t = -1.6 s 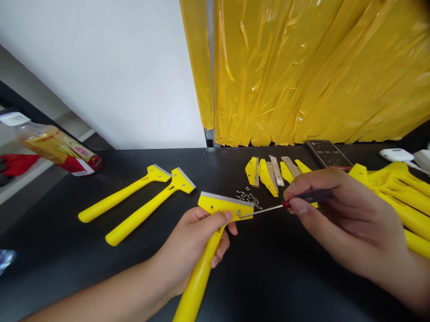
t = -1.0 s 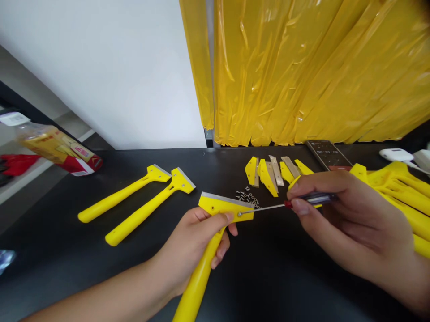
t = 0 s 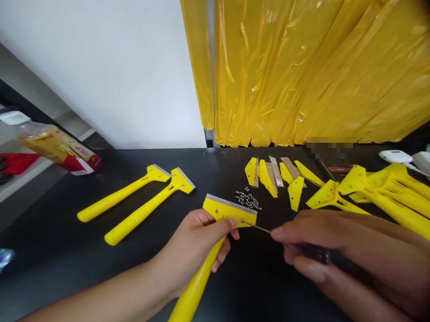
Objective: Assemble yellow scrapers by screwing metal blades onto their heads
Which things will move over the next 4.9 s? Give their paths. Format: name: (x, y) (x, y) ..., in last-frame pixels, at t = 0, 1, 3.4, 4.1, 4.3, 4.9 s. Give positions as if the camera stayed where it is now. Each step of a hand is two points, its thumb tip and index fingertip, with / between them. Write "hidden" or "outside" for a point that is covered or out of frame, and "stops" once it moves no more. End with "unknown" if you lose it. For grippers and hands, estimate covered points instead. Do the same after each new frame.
yellow scraper with metal blade: (210, 257) (210, 257) (209, 258) (211, 232) (211, 235) (214, 239)
screwdriver with dark red handle: (286, 240) (286, 235) (280, 232) (293, 183) hidden hidden
small metal screw: (243, 221) (242, 222) (242, 223) (238, 196) (239, 198) (252, 207)
left hand: (237, 217)/(238, 239) (237, 218)/(238, 241) (238, 219)/(237, 241) (221, 192)/(225, 199) (213, 189)/(229, 204) (226, 200)/(238, 206)
right hand: (292, 269)/(276, 243) (289, 263)/(295, 252) (293, 241)/(285, 238) (284, 188)/(279, 190) (271, 210)/(259, 209) (268, 213)/(263, 212)

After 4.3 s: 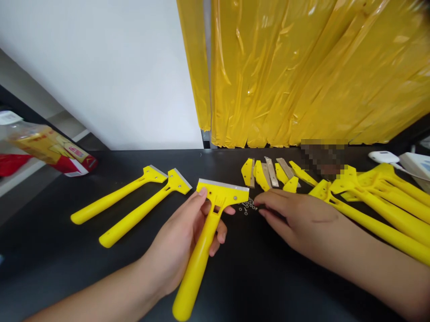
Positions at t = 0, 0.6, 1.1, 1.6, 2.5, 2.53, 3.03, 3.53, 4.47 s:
yellow scraper with metal blade: (208, 234) (211, 238) (215, 236) (236, 270) (226, 259) (227, 259) (225, 259) (211, 236) (210, 228)
screwdriver with dark red handle: hidden hidden hidden (270, 213) (273, 212) (272, 212) (267, 207) (272, 201) (283, 190)
small metal screw: (235, 198) (248, 206) (253, 208) (282, 270) (270, 251) (270, 251) (266, 242) (247, 210) (243, 200)
left hand: (210, 189)/(226, 204) (223, 200)/(234, 206) (226, 201)/(239, 218) (253, 242)/(257, 265) (248, 231)/(248, 232) (248, 230)/(247, 233) (243, 223)/(248, 231) (228, 201)/(230, 207) (223, 195)/(222, 203)
right hand: (267, 210)/(255, 209) (264, 213)/(259, 212) (266, 213)/(261, 213) (252, 221)/(263, 230) (251, 219)/(258, 229) (250, 219)/(258, 229) (245, 218)/(254, 225) unknown

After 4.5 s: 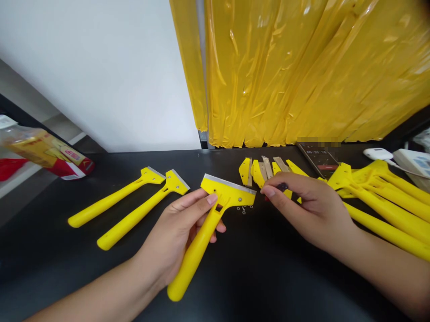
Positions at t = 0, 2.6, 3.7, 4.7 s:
yellow scraper with metal blade: (207, 228) (200, 234) (196, 232) (195, 228)
screwdriver with dark red handle: (279, 189) hidden (281, 208) (273, 210)
small metal screw: (240, 199) (230, 202) (229, 205) (227, 204)
left hand: (220, 195)/(219, 203) (212, 200)/(205, 203) (212, 198)/(209, 202) (211, 196)/(204, 201)

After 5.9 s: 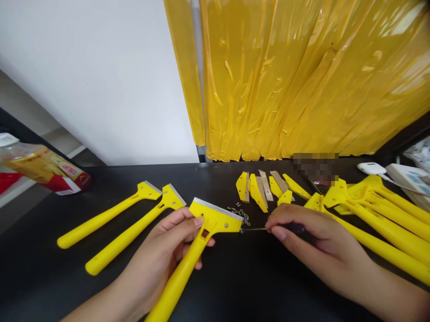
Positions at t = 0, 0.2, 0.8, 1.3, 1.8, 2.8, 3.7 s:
screwdriver with dark red handle: (274, 228) (275, 225) (277, 223) (276, 220) (276, 218) (276, 214) (274, 220)
right hand: (274, 229)/(269, 233) (276, 225)/(269, 224) (278, 215)/(271, 216) (278, 218)/(272, 217) (276, 221)/(271, 219) (277, 208)/(275, 217) (275, 225)/(270, 224)

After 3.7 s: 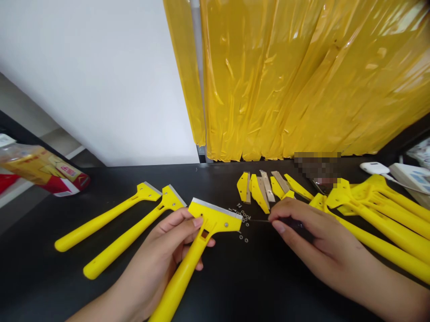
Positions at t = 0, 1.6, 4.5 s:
yellow scraper with metal blade: (193, 256) (210, 290) (207, 287)
screwdriver with dark red handle: (277, 222) (292, 263) (282, 273)
small metal screw: (226, 224) (249, 272) hidden
left hand: (205, 218)/(202, 225) (230, 250)/(227, 257) (231, 249)/(228, 256)
right hand: (277, 227)/(273, 227) (299, 281)/(286, 264) (289, 281)/(279, 268)

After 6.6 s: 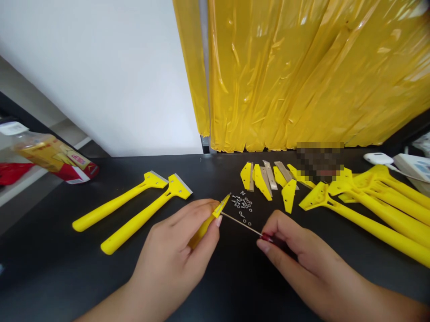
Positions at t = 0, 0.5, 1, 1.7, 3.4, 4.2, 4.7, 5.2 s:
yellow scraper with metal blade: (202, 231) (201, 230) (200, 229) (201, 232) (183, 230) (156, 218) stops
screwdriver with dark red handle: (265, 237) (260, 235) (262, 231) (261, 238) hidden hidden (285, 234) (300, 209)
yellow scraper handle without blade: (356, 217) (356, 217) (356, 217) (356, 217) (356, 217) (310, 230) (271, 242) (230, 240)
yellow scraper with metal blade: (148, 212) (148, 212) (148, 212) (148, 212) (147, 220) (139, 204) stops
left hand: (215, 223)/(223, 216) (214, 222)/(222, 214) (212, 221)/(220, 214) (213, 225)/(221, 211) (203, 215)/(199, 179) (218, 224)/(220, 189) (247, 209)/(251, 203) (226, 196)/(240, 207)
right hand: (261, 240)/(267, 253) (258, 228)/(260, 251) (260, 230)/(260, 245) (258, 245)/(273, 270) unknown

